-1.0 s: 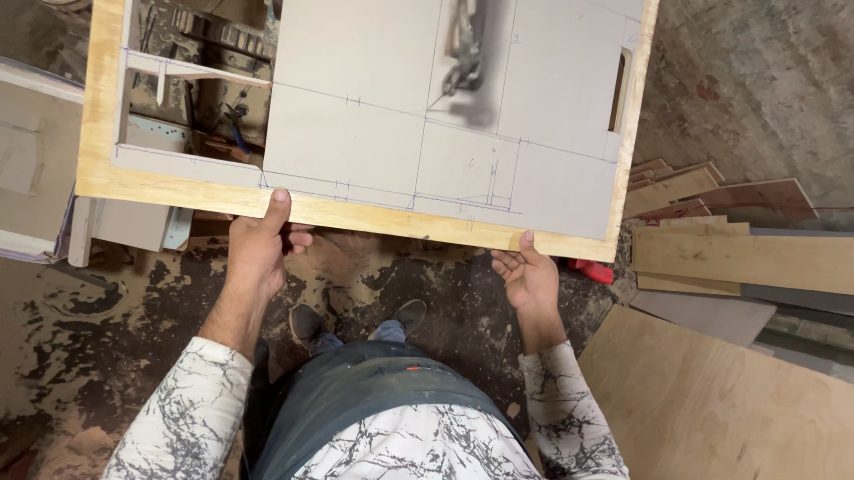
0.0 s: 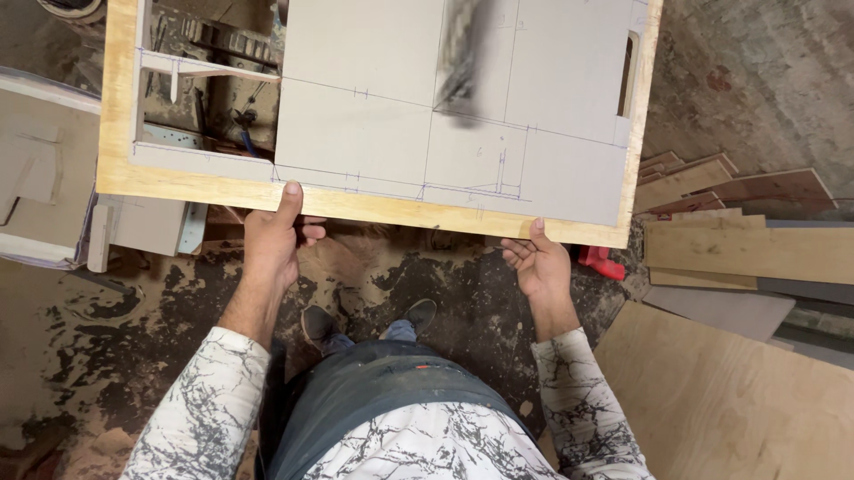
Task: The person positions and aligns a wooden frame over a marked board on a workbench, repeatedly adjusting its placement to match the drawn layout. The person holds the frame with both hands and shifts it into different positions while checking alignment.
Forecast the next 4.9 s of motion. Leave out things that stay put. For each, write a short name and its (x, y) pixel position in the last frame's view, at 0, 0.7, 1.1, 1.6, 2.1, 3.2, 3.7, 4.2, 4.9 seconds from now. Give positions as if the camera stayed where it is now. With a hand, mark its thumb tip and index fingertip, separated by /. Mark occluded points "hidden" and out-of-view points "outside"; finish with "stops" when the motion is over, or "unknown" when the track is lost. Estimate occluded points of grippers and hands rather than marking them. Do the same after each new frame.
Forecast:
wood-framed grey marked board with cutouts: (379, 100) (380, 96) (380, 94) (379, 89) (383, 86) (385, 73) (386, 70) (383, 66) (383, 61)
left hand: (291, 184)/(309, 201) (291, 179)/(308, 193) (292, 178)/(306, 189) (294, 174)/(309, 186) (297, 169)/(311, 181) (293, 155)/(306, 168) (296, 151)/(309, 167) (295, 150)/(308, 168) (293, 145)/(307, 163)
right hand: (540, 218)/(521, 222) (539, 217)/(520, 220) (540, 214)/(521, 218) (541, 209)/(521, 215) (544, 207)/(523, 213) (547, 201)/(521, 209) (548, 197)/(524, 205) (550, 194)/(525, 201) (550, 188)/(525, 197)

